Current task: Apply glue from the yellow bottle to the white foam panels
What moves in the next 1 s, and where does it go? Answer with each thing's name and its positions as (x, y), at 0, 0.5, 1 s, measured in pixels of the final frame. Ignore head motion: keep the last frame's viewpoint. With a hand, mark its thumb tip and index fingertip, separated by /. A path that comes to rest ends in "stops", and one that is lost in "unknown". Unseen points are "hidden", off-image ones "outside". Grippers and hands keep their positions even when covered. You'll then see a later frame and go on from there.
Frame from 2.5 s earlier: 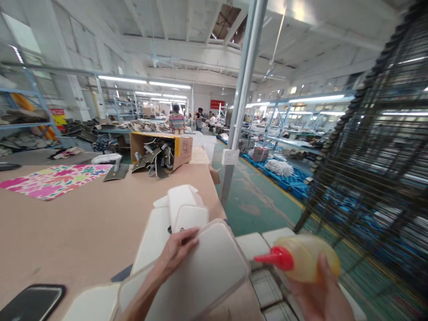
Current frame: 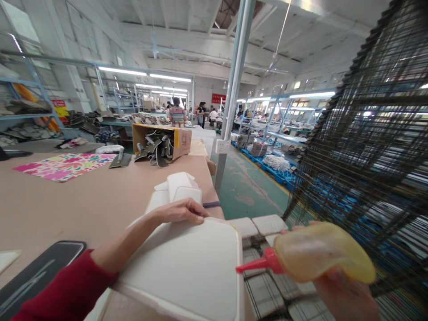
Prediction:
left hand: (210, 223)/(212, 231) (208, 220)/(212, 224) (207, 214)/(210, 214)

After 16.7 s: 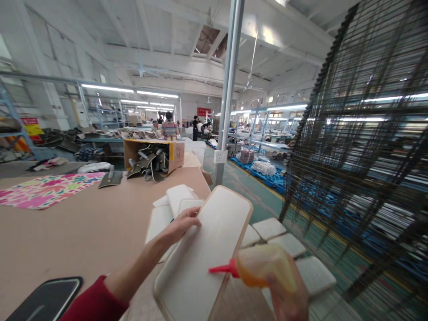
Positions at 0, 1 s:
yellow glue bottle with red nozzle: (262, 267) (295, 249)
white foam panel: (205, 252) (234, 249)
left hand: (200, 228)/(214, 213) (230, 229)/(242, 218)
right hand: (269, 261)/(276, 246) (300, 251)/(311, 246)

